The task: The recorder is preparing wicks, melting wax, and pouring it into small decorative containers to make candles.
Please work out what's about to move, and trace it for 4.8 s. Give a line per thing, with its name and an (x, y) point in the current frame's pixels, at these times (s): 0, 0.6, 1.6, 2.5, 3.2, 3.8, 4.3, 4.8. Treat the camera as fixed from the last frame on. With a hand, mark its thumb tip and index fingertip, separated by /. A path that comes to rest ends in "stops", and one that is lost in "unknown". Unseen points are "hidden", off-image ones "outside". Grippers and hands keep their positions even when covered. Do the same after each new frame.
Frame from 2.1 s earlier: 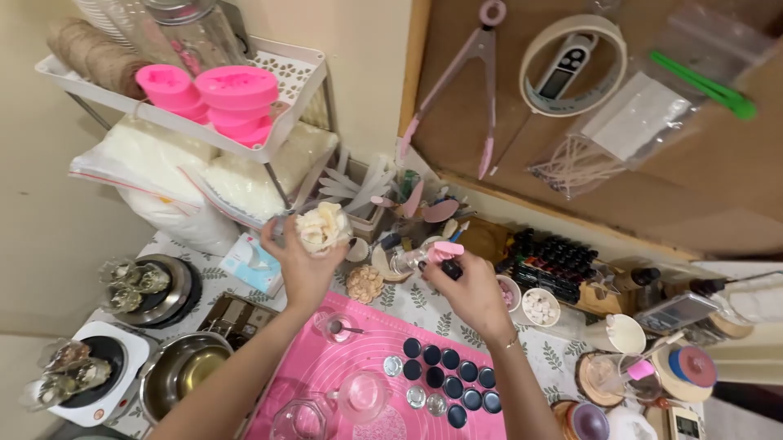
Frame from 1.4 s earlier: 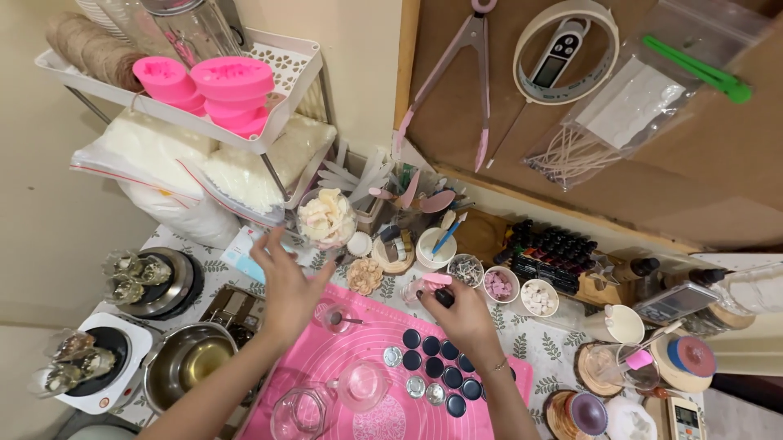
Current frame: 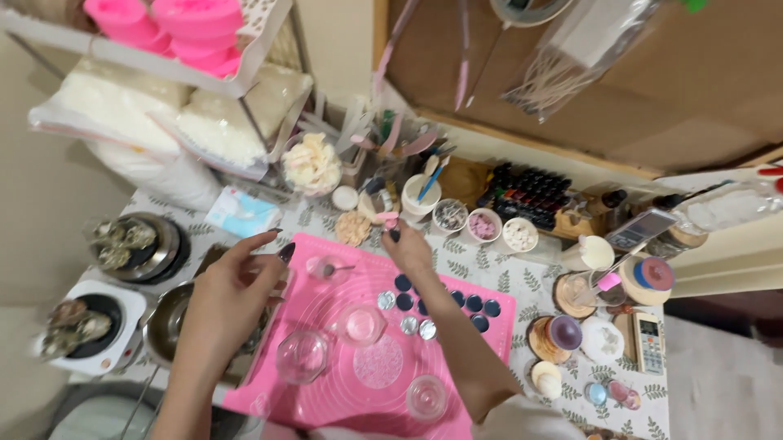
small dark dye bottle: (394, 235) (400, 325) (448, 333) (517, 181) hidden hidden hidden hidden
translucent plastic measuring cup: (361, 325) (361, 325) (361, 325) (361, 325) (361, 325) (361, 325) (368, 320) (478, 200)
faceted clear glass jar: (302, 354) (302, 354) (307, 360) (286, 367) (301, 352) (320, 349) (327, 349) (325, 343)
left hand: (277, 267)/(275, 241) (303, 398)/(284, 318) (326, 383)/(300, 314) (276, 318)/(277, 320) (313, 337)/(293, 297) (327, 339)/(304, 290) (351, 372)/(331, 300) (335, 367)/(318, 301)
right hand: (383, 236)/(396, 226) (383, 332)/(391, 317) (456, 329)/(454, 318) (517, 181)/(524, 168) (509, 178)/(509, 168) (491, 200)/(511, 187) (374, 367)/(360, 288) (467, 218)/(501, 178)

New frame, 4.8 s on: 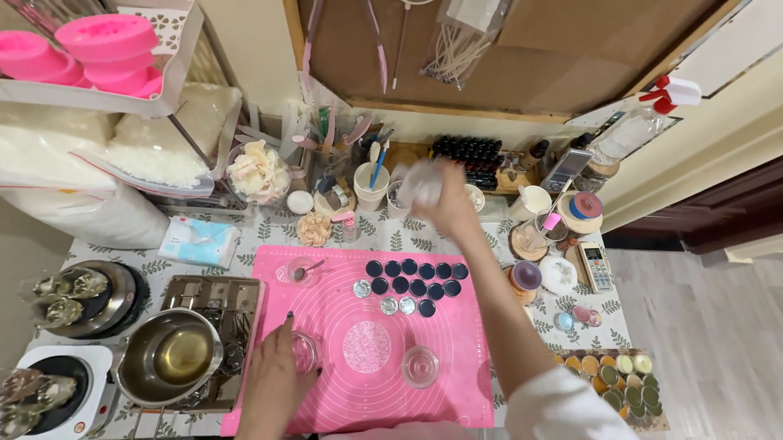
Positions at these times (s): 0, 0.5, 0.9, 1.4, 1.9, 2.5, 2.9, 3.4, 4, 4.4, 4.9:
translucent plastic measuring cup: (421, 187) (407, 161) stops
faceted clear glass jar: (300, 354) (294, 357) (289, 355) (298, 356) (332, 362) (361, 373) (342, 363) (346, 368) (353, 362) stops
round glass jar lid: (420, 365) (420, 365) (420, 365) (420, 365) (404, 375) (442, 369) (458, 369) stops
round cream wax disc: (512, 330) (512, 330) (512, 330) (512, 330) (512, 330) (512, 330) (512, 330) (486, 321) (347, 338) (335, 366) (286, 384)
white flower-shaped wax piece: (516, 331) (516, 331) (516, 331) (516, 331) (516, 331) (516, 331) (504, 324) (490, 316) (374, 331) (383, 314) (355, 310)
short wick with metal tab: hidden hidden hidden hidden hidden hidden hidden hidden hidden (382, 311) (358, 305)
left hand: (314, 376)/(285, 315) (305, 380)/(270, 318) (307, 383)/(273, 320) (316, 380)/(282, 314) (337, 393)/(335, 319) (367, 406)/(369, 324) (351, 397)/(348, 318) (360, 399)/(336, 323) (320, 317)/(350, 319) (335, 323)/(344, 321) (292, 326)/(318, 317)
right hand: (415, 206)/(438, 163) (400, 164)/(407, 151) (362, 256)/(380, 235) (342, 330)/(345, 317) (388, 402)/(413, 346) (426, 381)/(456, 347) (482, 321)/(521, 309) (471, 315)/(502, 308) (365, 336)/(358, 307) (396, 302)/(380, 292) (375, 292)/(357, 291)

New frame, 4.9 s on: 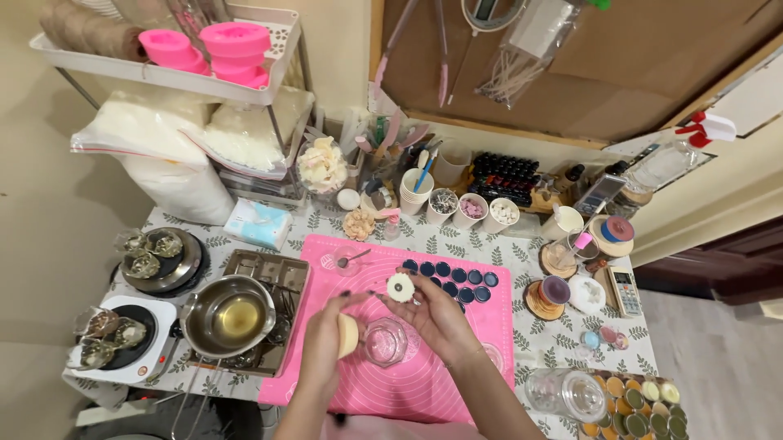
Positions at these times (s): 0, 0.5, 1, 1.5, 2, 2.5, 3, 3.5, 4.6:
round cream wax disc: (346, 335) (326, 366) (270, 361) (254, 347) (236, 332) (265, 362) (245, 353) (224, 346) hidden
white flower-shaped wax piece: (400, 287) (352, 299) (315, 296) (302, 295) (302, 300) (294, 297) (307, 303) (316, 307) (305, 317)
short wick with metal tab: (399, 287) (367, 292) (332, 296) (329, 294) (328, 299) (338, 297) (334, 299) (347, 302) hidden
left hand: (340, 300)/(361, 296) (357, 308)/(349, 281) (336, 316)/(325, 276) (331, 315)/(318, 272) (330, 323)/(321, 276) (311, 313)/(330, 288) (336, 332)/(333, 277) (342, 338)/(340, 282) (345, 334)/(339, 280)
right hand: (416, 276)/(399, 275) (376, 294)/(365, 284) (362, 299)/(356, 292) (360, 300)/(356, 289) (356, 299)/(352, 291) (345, 307)/(341, 296) (351, 316)/(348, 303) (362, 314)/(357, 303) (353, 319)/(351, 291)

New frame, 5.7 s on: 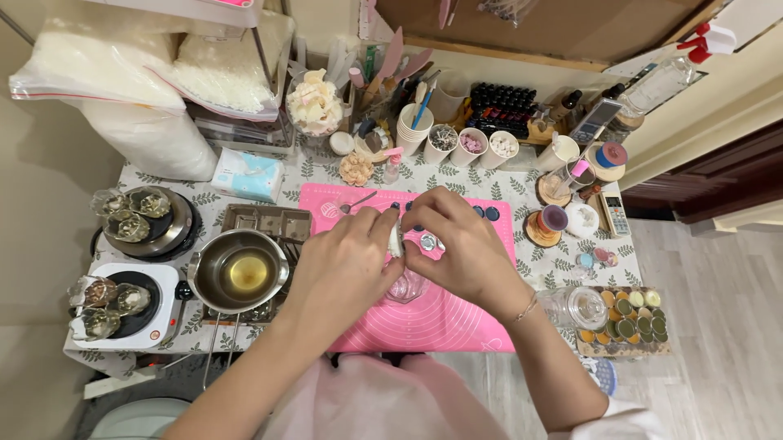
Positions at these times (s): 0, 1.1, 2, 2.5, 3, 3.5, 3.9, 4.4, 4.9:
round cream wax disc: hidden hidden hidden hidden hidden (328, 274) (309, 277) (314, 268) (309, 277)
white flower-shaped wax piece: (395, 240) (399, 231) (384, 228) (387, 215) (388, 210) (358, 155) (336, 145) (342, 76) (315, 72)
short wick with metal tab: hidden (465, 231) (472, 156) (459, 164) hidden hidden hidden hidden hidden
left hand: (393, 260)/(388, 213) (410, 252)/(400, 211) (402, 238)/(378, 204) (407, 223)/(377, 198) (407, 216)/(384, 179) (338, 227)/(310, 195) (294, 224)/(305, 211) (290, 231)/(317, 227) (283, 236)/(307, 233)
right hand: (412, 249)/(408, 228) (481, 245)/(488, 235) (464, 152)/(469, 146) (448, 160)/(459, 142) (401, 198)/(381, 194) (366, 143)/(338, 148) (347, 121)/(312, 143) (343, 77)/(339, 75) (316, 71)/(317, 60)

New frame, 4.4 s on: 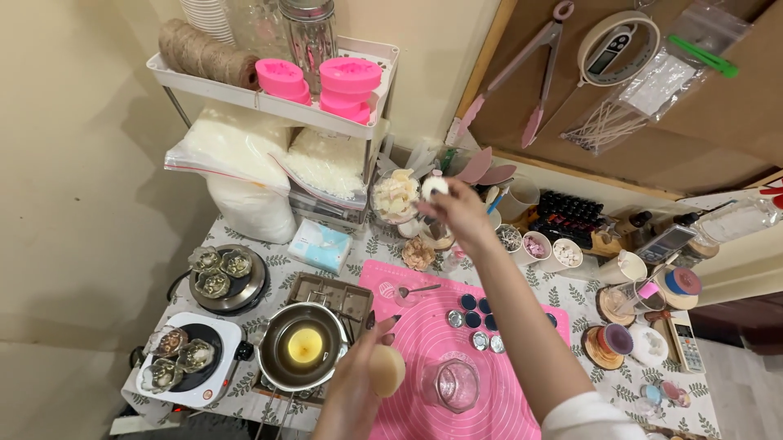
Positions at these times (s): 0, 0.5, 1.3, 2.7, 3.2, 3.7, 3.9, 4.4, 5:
faceted clear glass jar: (451, 384) (451, 384) (451, 384) (451, 384) (451, 384) (451, 384) (451, 384) (451, 384) (447, 410)
round glass jar lid: (549, 429) (549, 429) (549, 429) (549, 429) (549, 429) (549, 429) (549, 429) (549, 429) (519, 420)
round cream wax disc: (385, 370) (376, 377) (380, 345) (574, 372) (667, 394) (630, 395) (615, 387) (649, 389) (649, 389)
white flower-shaped wax piece: (434, 188) (407, 178) (407, 188) stops
left hand: (371, 329)/(392, 326) (360, 331)/(379, 328) (350, 323)/(364, 305) (574, 403)/(572, 337) (569, 398)/(557, 335) (580, 390)/(569, 332) (563, 389)/(556, 335) (518, 424)/(510, 354) outside/(440, 376)
right hand: (436, 190)/(430, 185) (409, 177)/(410, 167) (409, 333)/(392, 316) (564, 377)/(533, 362) (669, 396)/(666, 385) (631, 398)/(631, 401) (622, 392)/(623, 394) (653, 403)/(661, 394) outside/(517, 397)

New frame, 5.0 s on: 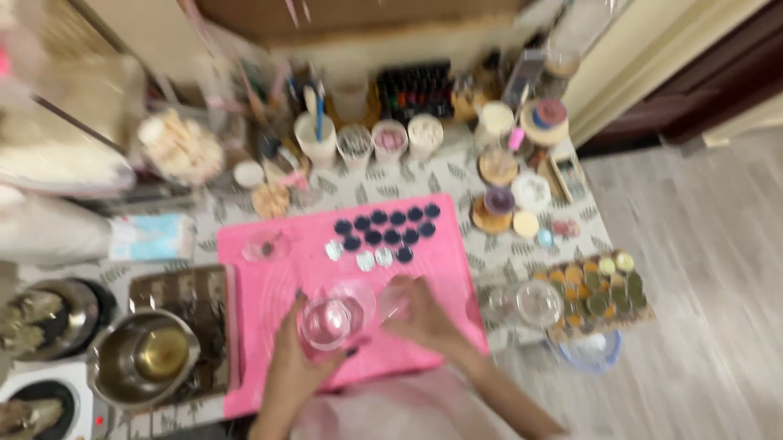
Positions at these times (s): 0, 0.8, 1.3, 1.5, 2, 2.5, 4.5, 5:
faceted clear glass jar: (329, 321) (327, 308) (270, 238) outside outside outside hidden hidden
round glass jar lid: (396, 303) (331, 298) (249, 186) outside outside outside hidden hidden
right hand: (386, 325)/(397, 283) (327, 304)/(317, 287) (260, 227)/(239, 171) outside outside outside (487, 330)/(543, 315) (513, 309)/(566, 291)

